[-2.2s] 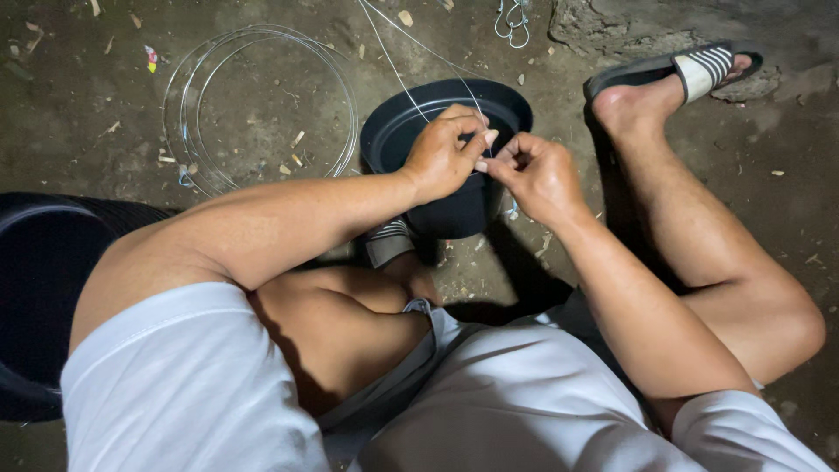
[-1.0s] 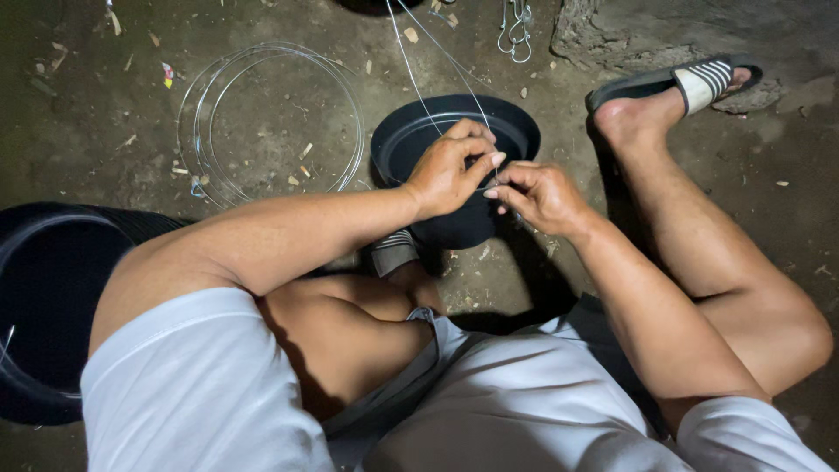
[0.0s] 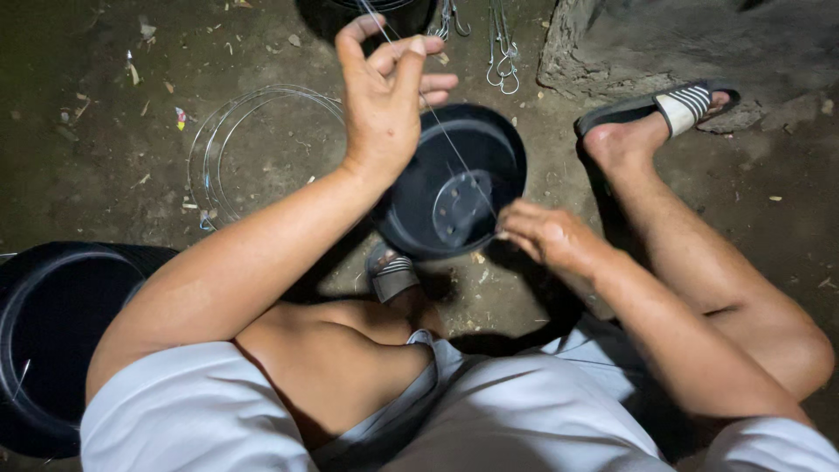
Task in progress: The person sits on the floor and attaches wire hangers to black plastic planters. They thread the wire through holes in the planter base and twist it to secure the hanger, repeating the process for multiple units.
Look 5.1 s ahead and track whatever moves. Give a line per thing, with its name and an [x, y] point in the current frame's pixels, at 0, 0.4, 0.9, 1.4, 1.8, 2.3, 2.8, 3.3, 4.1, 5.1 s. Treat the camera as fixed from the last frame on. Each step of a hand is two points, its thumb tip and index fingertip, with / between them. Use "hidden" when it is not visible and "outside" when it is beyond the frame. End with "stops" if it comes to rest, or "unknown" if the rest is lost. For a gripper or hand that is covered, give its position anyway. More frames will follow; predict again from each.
black plastic planter: [452, 181] [486, 145] [497, 136] [499, 132] [509, 131] [531, 127] [520, 139] [514, 140] [496, 139] [475, 202]
three-strand wire hanger with hook: [426, 105] [487, 89] [515, 85] [528, 90] [537, 95] [522, 68] [530, 108] [496, 98] [461, 91] [520, 117]
left hand: [415, 49]/[391, 27] [479, 88]/[487, 44] [524, 119]/[531, 53] [534, 133]/[553, 69] [545, 138]/[556, 84] [544, 50]/[539, 1] [552, 113]/[550, 98] [507, 89]/[510, 90] [414, 182]/[429, 177] [471, 174]/[472, 168]
right hand: [507, 239]/[503, 229] [557, 180]/[548, 158] [471, 171]/[486, 135] [470, 161]/[484, 134] [471, 164]/[475, 151] [494, 158]/[495, 161] [493, 205]/[496, 210] [476, 268]/[475, 260] [491, 280]/[488, 272] [517, 197]/[517, 192]

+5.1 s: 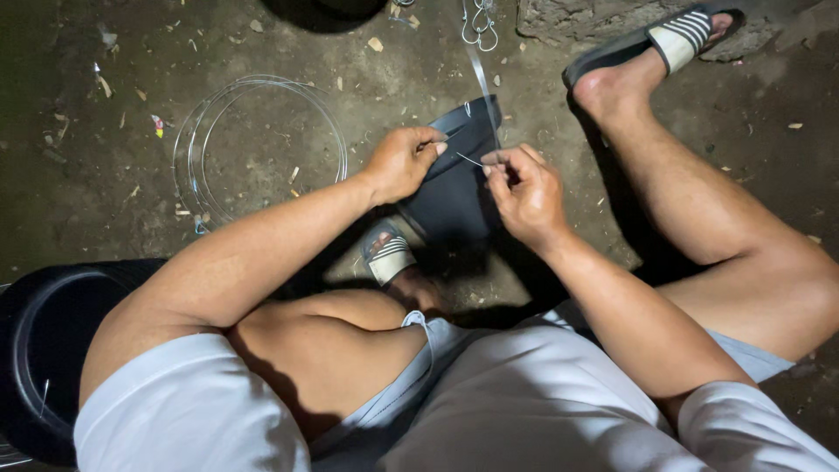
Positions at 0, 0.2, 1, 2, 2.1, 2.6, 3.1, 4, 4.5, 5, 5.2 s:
three-strand wire hanger with hook: [480, 79] [450, 80] [455, 80] [431, 90] [431, 91] [420, 94] [413, 97] [423, 97] [435, 87] stops
left hand: [443, 148]/[444, 141] [441, 148]/[443, 143] [447, 151]/[449, 146] [457, 152]/[457, 144] [457, 152]/[457, 142] [457, 158]/[461, 146] [469, 158]/[470, 152] [477, 169]/[476, 170] [482, 174]/[467, 178] [477, 182]/[470, 182] [477, 179]/[474, 177]
right hand: [489, 166]/[488, 161] [487, 168]/[485, 162] [486, 171]/[483, 164] [492, 167]/[487, 160] [491, 168]/[486, 160] [489, 163]/[485, 156] [484, 162]/[484, 152] [487, 170]/[485, 146] [481, 184]/[490, 163] [486, 184]/[491, 163] [488, 184]/[493, 165]

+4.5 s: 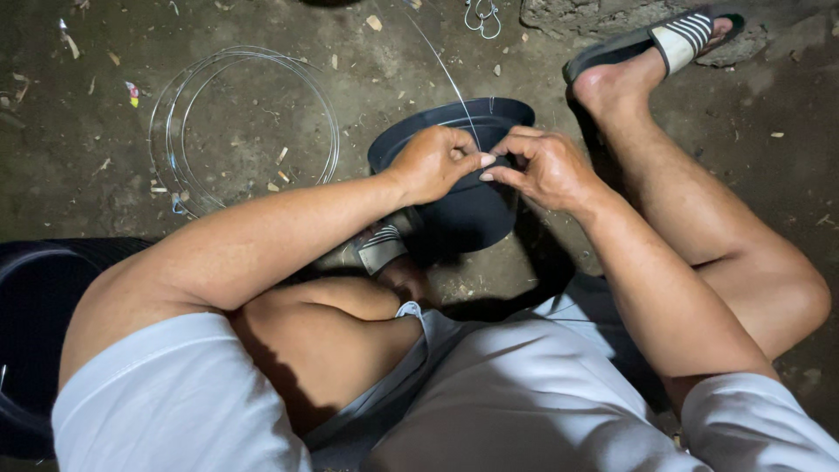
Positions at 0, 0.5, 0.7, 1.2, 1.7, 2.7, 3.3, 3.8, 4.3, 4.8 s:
three-strand wire hanger with hook: [446, 72] [445, 76] [449, 77] [452, 76] [464, 76] [461, 81] [471, 77] stops
left hand: [489, 167]/[471, 169] [481, 175]/[473, 174] [481, 171]/[477, 169] [487, 172]/[475, 161] [490, 175]/[484, 161] [489, 151]/[482, 156] [489, 148]/[486, 155] [492, 149]/[485, 148] stops
right hand: [487, 178]/[498, 156] [492, 177]/[498, 156] [494, 177]/[500, 158] [498, 182]/[501, 160] [497, 163]/[500, 163] [503, 184]/[496, 176] [498, 180]/[492, 179] [499, 176]/[493, 176] [489, 174]/[497, 174] [485, 173]/[501, 165]

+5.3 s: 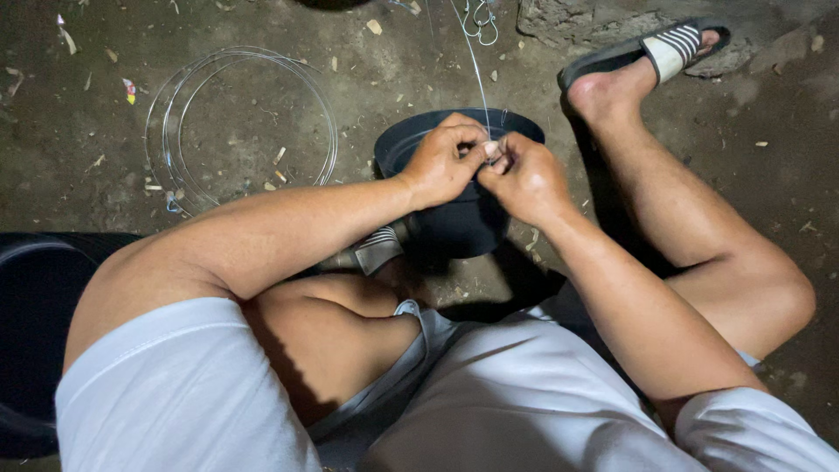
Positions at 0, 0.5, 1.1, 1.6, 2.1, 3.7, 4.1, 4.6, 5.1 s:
black plastic planter: [459, 180] [463, 183] [464, 180] [460, 182] [474, 104] [463, 120] [456, 122] hidden hidden
three-strand wire hanger with hook: [478, 76] [488, 82] [490, 78] [482, 79] [464, 43] [523, 9] [520, 27] hidden hidden
left hand: [490, 149]/[487, 147] [493, 153]/[489, 150] [493, 155]/[486, 152] [487, 152]/[487, 150] outside outside [533, 23]/[507, 32] unknown
right hand: [479, 171]/[491, 163] [492, 192]/[481, 181] [483, 191]/[484, 192] [477, 198]/[480, 199] [456, 191]/[464, 189] [462, 159]/[469, 143] [442, 152]/[451, 155] [552, 120]/[559, 89] [449, 85]/outside

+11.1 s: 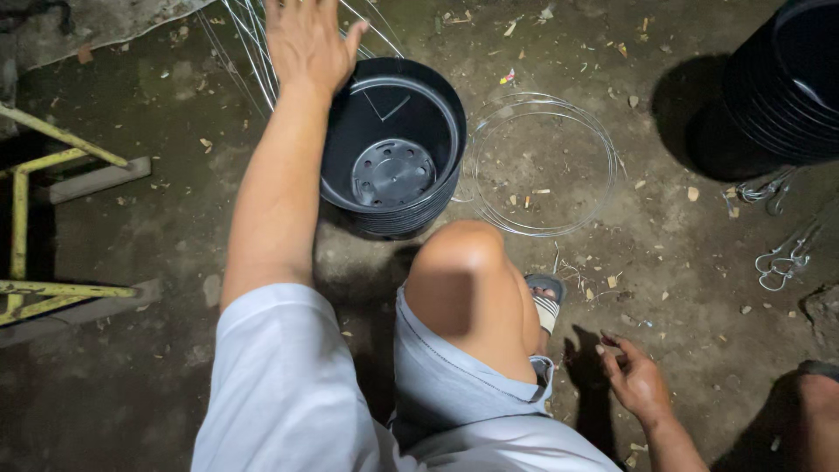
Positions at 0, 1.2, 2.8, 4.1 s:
left hand: [365, 22]/outside [381, 77]/[367, 10] [658, 148]/[651, 108] unknown
right hand: [602, 352]/[607, 339] [593, 351]/[600, 335] [615, 372]/[621, 362] [759, 320]/[762, 319]

